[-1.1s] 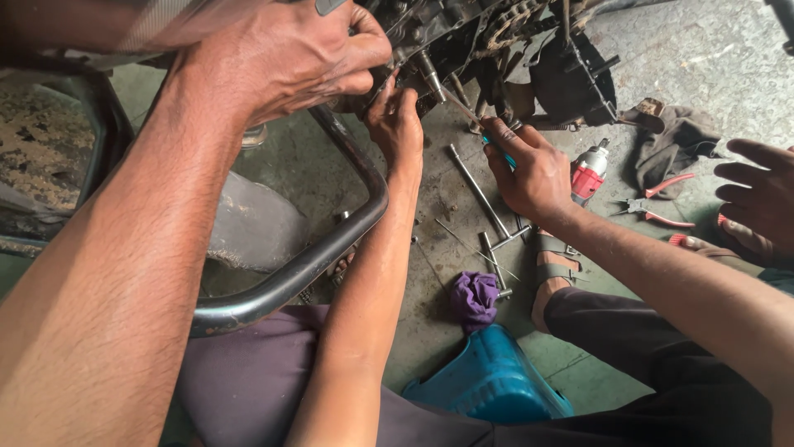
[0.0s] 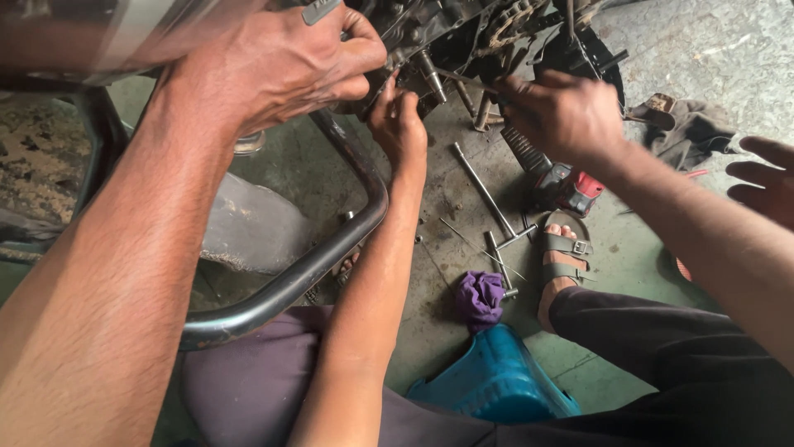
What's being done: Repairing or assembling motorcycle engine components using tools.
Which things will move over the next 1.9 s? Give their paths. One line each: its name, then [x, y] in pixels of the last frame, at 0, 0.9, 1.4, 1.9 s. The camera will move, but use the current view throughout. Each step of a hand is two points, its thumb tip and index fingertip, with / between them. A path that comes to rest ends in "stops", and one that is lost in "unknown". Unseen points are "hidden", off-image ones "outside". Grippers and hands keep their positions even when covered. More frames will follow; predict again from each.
teal-handled screwdriver: [495, 92] [506, 73] [500, 88] [492, 108]
left hand: [342, 77]/[326, 47] [353, 82]/[340, 45] [331, 73]/[333, 45] [365, 78]/[333, 34]
right hand: [505, 115]/[501, 83] [527, 94]/[520, 62] [517, 109]/[506, 81] [509, 135]/[503, 103]

